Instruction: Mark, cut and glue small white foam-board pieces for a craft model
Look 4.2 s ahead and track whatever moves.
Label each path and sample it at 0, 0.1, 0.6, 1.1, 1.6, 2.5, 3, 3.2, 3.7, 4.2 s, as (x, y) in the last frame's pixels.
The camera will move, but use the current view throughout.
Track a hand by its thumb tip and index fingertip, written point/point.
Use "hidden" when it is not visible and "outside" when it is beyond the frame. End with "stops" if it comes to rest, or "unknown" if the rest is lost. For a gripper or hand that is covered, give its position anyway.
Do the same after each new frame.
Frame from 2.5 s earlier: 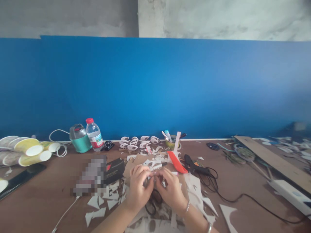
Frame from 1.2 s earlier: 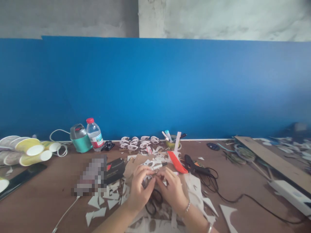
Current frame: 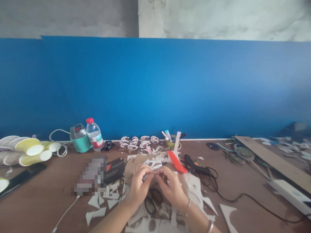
black-handled scissors: (153, 197) (153, 197) (153, 197) (150, 195) (149, 181) (155, 180) (155, 179) (155, 179) (156, 178) (163, 170)
small white foam-board piece: (154, 172) (155, 171) (154, 171) (142, 164) (142, 162) (146, 165) stops
left hand: (152, 173)/(154, 176) (153, 174)/(154, 175) (152, 173)/(153, 176) (141, 165)/(142, 164) (140, 165)/(139, 162) (147, 166)/(143, 160) (147, 167)/(143, 159) (148, 166)/(143, 159) (145, 164)/(140, 158) (144, 167)/(146, 166)
right hand: (158, 174)/(156, 177) (158, 173)/(157, 177) (156, 174)/(156, 178) (152, 198)/(151, 194) (153, 189)/(148, 183) (149, 185)/(152, 179) (148, 185)/(152, 179) (148, 184)/(151, 179) (149, 180)/(152, 180) (161, 174)/(159, 167)

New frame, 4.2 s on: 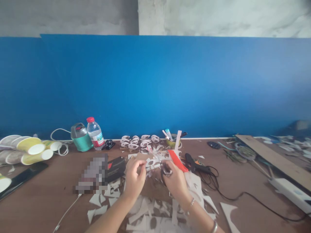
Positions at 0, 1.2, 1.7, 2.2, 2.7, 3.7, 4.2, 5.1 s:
black-handled scissors: (163, 168) (166, 169) (159, 174) (156, 178) stops
small white foam-board piece: (145, 164) (155, 171) (143, 160) (145, 162) (146, 163) (148, 165) stops
left hand: (145, 166)/(147, 165) (154, 172)/(155, 175) (142, 159)/(143, 163) (145, 161)/(146, 165) (146, 162)/(147, 167) (149, 164)/(149, 169) (151, 166)/(150, 169) (149, 163)/(150, 168)
right hand: (161, 173)/(160, 165) (158, 168)/(163, 165) (151, 178)/(154, 175) (151, 185)/(152, 182) (150, 184)/(152, 184) (150, 182)/(153, 183) stops

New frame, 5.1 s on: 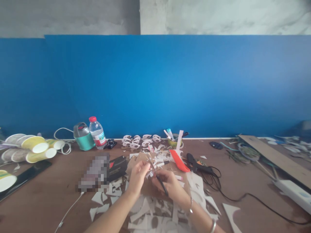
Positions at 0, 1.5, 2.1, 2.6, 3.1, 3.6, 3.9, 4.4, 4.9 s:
black-handled scissors: (156, 175) (156, 175) (156, 175) (157, 176) (155, 178) (158, 176) (160, 173) (167, 168) (164, 171)
small white foam-board piece: (150, 164) (149, 165) (149, 165) (150, 165) (149, 163) (150, 164) (155, 170) (160, 168) (156, 171)
left hand: (151, 163)/(151, 168) (153, 166)/(151, 166) (153, 166)/(151, 166) (151, 166)/(150, 166) (147, 162)/(146, 162) (151, 162)/(152, 165) (158, 168)/(159, 166) (158, 170)/(156, 164) (154, 173)/(155, 160)
right hand: (151, 181)/(153, 183) (149, 181)/(151, 181) (149, 181)/(152, 180) (152, 180)/(155, 183) (149, 183)/(152, 182) (150, 182)/(153, 182) (152, 179)/(153, 180) (160, 167)/(160, 169) (156, 172)/(158, 172)

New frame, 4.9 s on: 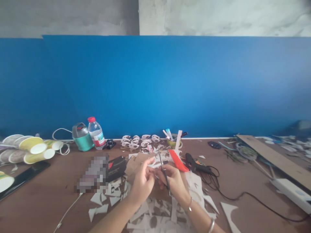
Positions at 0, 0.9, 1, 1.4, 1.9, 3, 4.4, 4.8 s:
left hand: (153, 173)/(154, 160) (152, 170)/(154, 171) (152, 170)/(154, 172) (154, 171)/(156, 169) (153, 170)/(156, 172) (150, 171)/(153, 173) (154, 172)/(158, 172) (156, 173)/(159, 173)

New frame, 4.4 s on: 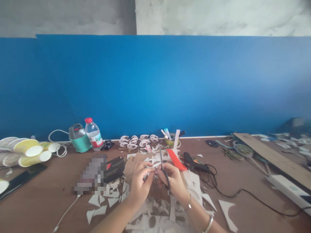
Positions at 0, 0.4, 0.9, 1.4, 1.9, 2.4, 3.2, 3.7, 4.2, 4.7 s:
black-handled scissors: (163, 169) (164, 168) (163, 169) (162, 169) (161, 165) (164, 165) (166, 165) (165, 165) (166, 162) (165, 161)
small white foam-board piece: (155, 170) (156, 170) (155, 170) (149, 166) (138, 157) (142, 162) (142, 162) (146, 164) (144, 163) (143, 163)
left hand: (152, 171)/(157, 171) (154, 172)/(158, 172) (153, 172)/(157, 175) (146, 166)/(148, 168) (138, 159)/(138, 161) (141, 162)/(142, 163) (141, 162)/(142, 164) (145, 166)/(147, 167) (144, 164)/(144, 167) (143, 164)/(143, 167)
right hand: (154, 173)/(159, 173) (154, 173)/(160, 174) (154, 174)/(158, 174) (155, 171)/(160, 167) (160, 169)/(162, 166) (161, 169)/(168, 169) (164, 167)/(173, 171) (164, 167)/(168, 164) (168, 166)/(165, 158) (165, 167)/(167, 162)

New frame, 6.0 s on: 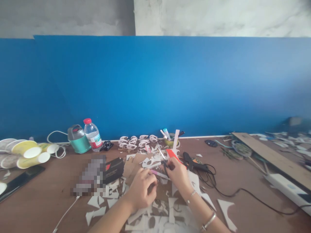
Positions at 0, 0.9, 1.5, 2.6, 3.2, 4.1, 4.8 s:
black-handled scissors: (166, 162) (163, 165) (162, 164) (156, 162) (165, 167) hidden hidden
small white foam-board piece: hidden (149, 171) (142, 163) (144, 163) (146, 165) (148, 165) (149, 166)
black hot glue gun: (190, 162) (190, 162) (190, 162) (190, 162) (184, 159) (166, 171) (165, 170)
left hand: (152, 187)/(156, 187) (148, 171)/(148, 175) (142, 163)/(143, 165) (143, 165)/(144, 167) (145, 166)/(146, 169) (146, 165)/(147, 168) (148, 166)/(148, 170)
right hand: (164, 166)/(169, 168) (166, 172)/(165, 168) (163, 165)/(158, 164) (152, 163)/(151, 161) (184, 164)/(179, 157) (163, 174)/(163, 173) (160, 174)/(163, 177)

